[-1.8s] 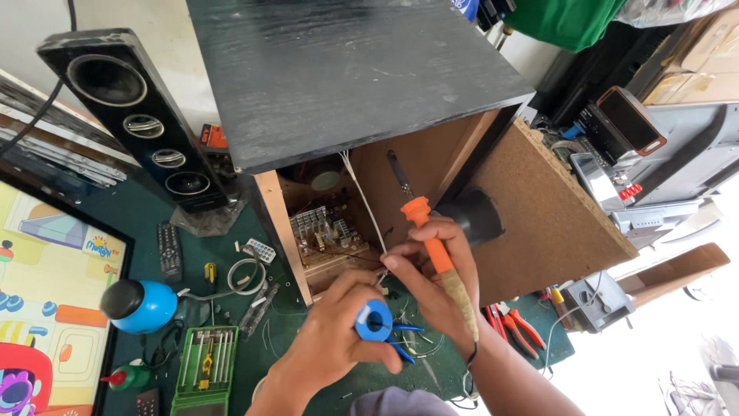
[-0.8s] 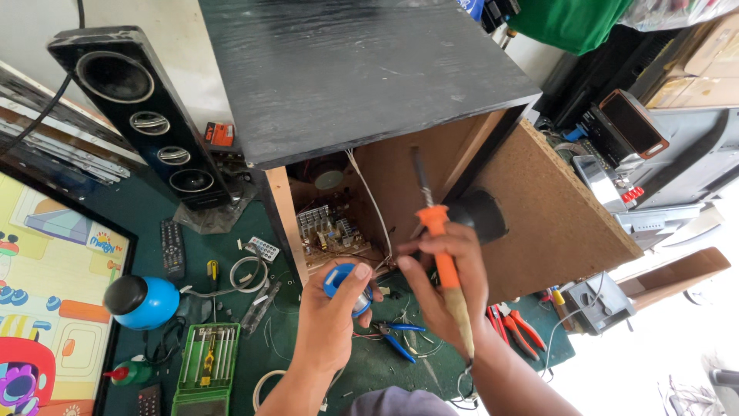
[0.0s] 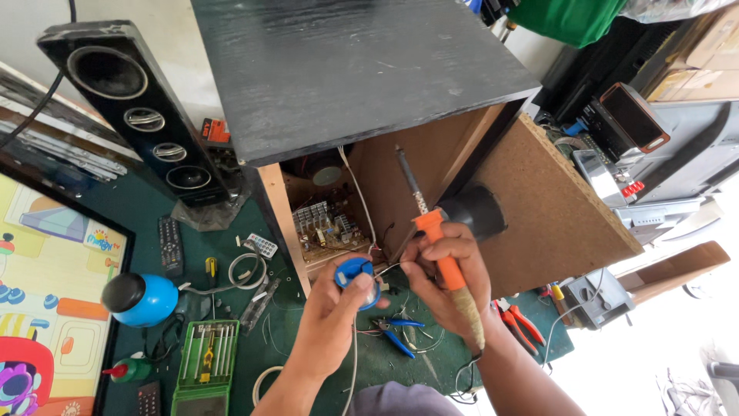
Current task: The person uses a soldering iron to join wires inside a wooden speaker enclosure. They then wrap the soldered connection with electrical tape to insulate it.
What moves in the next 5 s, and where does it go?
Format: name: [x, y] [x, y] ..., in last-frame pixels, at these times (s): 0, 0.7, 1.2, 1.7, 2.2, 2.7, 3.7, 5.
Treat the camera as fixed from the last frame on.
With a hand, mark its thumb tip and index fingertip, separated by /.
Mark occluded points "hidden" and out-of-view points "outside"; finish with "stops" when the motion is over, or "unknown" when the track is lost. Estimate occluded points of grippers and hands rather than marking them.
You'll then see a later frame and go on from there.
orange soldering iron: [439, 243] [433, 235] [419, 218] [416, 222] [414, 224] [437, 240] [471, 335] [467, 337]
blue solder spool: [357, 282] [357, 300] [355, 302] [346, 288] [341, 282] [344, 289] [339, 289] [337, 289]
white speaker cable: [365, 208] [362, 207] [365, 206] [368, 209] [368, 208] [372, 213] [374, 221] [372, 221]
left hand: [366, 278]/[372, 265] [376, 286]/[375, 288] [382, 292]/[380, 294] [363, 269]/[362, 274] [357, 262]/[354, 269] [362, 271]/[358, 276] [363, 274]/[358, 280] [364, 276]/[359, 281]
right hand: [407, 267]/[429, 258] [403, 256]/[420, 245] [383, 245]/[405, 218] [382, 246]/[402, 220] [381, 244]/[397, 220] [414, 262]/[422, 243] [479, 351]/[476, 335] [471, 356]/[470, 340]

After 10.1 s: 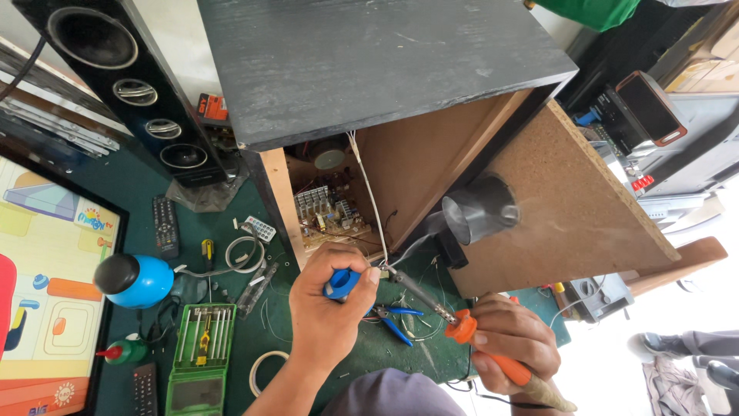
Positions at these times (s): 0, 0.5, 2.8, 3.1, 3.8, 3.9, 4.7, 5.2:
orange soldering iron: [473, 335] [480, 339] [483, 172] [475, 174] hidden hidden hidden hidden
blue solder spool: [341, 284] [345, 295] hidden [330, 309] [394, 297] [389, 296] [320, 310] hidden
white speaker cable: [375, 208] [378, 208] hidden [303, 215] [391, 215] [389, 217] [367, 224] [370, 232]
right hand: [480, 356]/[476, 338] [490, 360]/[489, 341] [480, 189]/[476, 173] [472, 191]/[466, 175] [466, 342]/[455, 313] [430, 339]/[418, 308] [393, 340]/[388, 338] [390, 349]/[384, 349]

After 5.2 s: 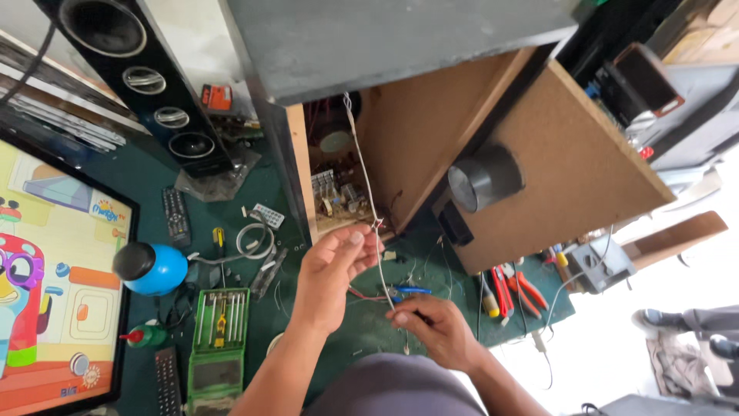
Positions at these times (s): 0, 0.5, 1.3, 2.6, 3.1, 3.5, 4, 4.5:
white speaker cable: [372, 206] [367, 198] [366, 184] [372, 184] [371, 183] [373, 182] [374, 183] [364, 184]
left hand: [358, 238]/[370, 233] [376, 247]/[379, 236] [373, 244]/[377, 236] [375, 231]/[379, 228] [374, 237]/[376, 230] [379, 236]/[382, 235] [376, 235]/[381, 229] [373, 229]/[375, 234]
right hand: [396, 316]/[390, 317] [413, 262]/[413, 250] [392, 223]/[384, 217] [392, 227]/[394, 223] [393, 232]/[395, 216] [391, 224]/[389, 226] [395, 220]/[394, 221] [406, 222]/[403, 210]

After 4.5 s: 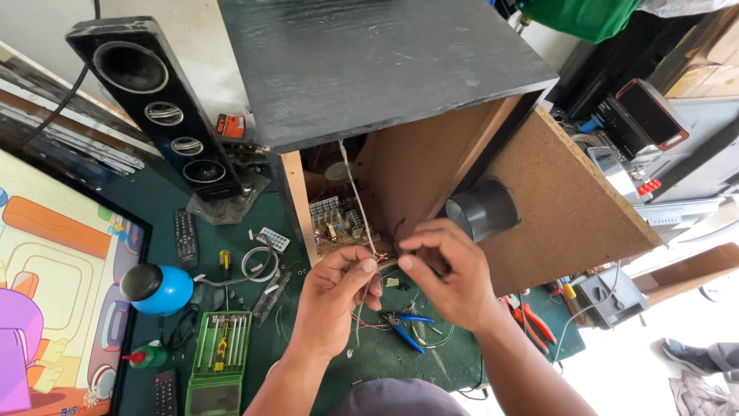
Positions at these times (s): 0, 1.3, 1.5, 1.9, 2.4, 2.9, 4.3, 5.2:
white speaker cable: [364, 217] [370, 215] [373, 216] [372, 216] [371, 228] [377, 226] [391, 222] [384, 223]
left hand: [372, 262]/[374, 267] [376, 266]/[377, 263] [371, 264]/[376, 263] [375, 264]/[380, 267] [371, 260]/[373, 267] [375, 262]/[376, 269] [388, 259]/[389, 242] [376, 254]/[378, 246]
right hand: [402, 258]/[400, 245] [383, 256]/[386, 258] [387, 259]/[387, 261] [389, 259]/[391, 261] [389, 260]/[387, 252] [396, 257]/[392, 263] [408, 254]/[405, 256] [400, 257]/[400, 253]

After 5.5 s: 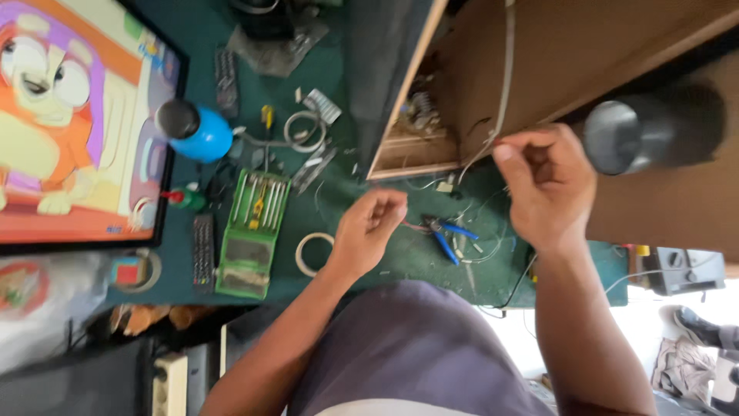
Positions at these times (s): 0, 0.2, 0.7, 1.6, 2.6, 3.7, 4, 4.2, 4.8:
white speaker cable: [506, 92] [511, 90] hidden hidden hidden [416, 96] stops
roll of cream tape: [316, 254] [321, 253] [332, 249] [439, 288] [409, 250] [427, 277] [417, 276] [404, 271] [413, 270]
red utility knife: [569, 258] [569, 258] [569, 258] [569, 258] [560, 271] [465, 255] [465, 250] [484, 244] [464, 268]
left hand: [403, 209]/[401, 201] [344, 239]/[348, 237] [344, 271]/[337, 270] [423, 301]/[417, 273] [406, 252]/[400, 221] [427, 270]/[436, 257] [425, 268]/[434, 255] [414, 261]/[419, 241] [416, 268]/[422, 241]
right hand: [503, 148]/[509, 143] [507, 141]/[510, 141] [454, 245]/[452, 235] [447, 288]/[449, 286] [572, 233]/[572, 243] [443, 247]/[446, 251] [436, 246]/[443, 246] [464, 261]/[487, 232] [450, 274]/[454, 269]

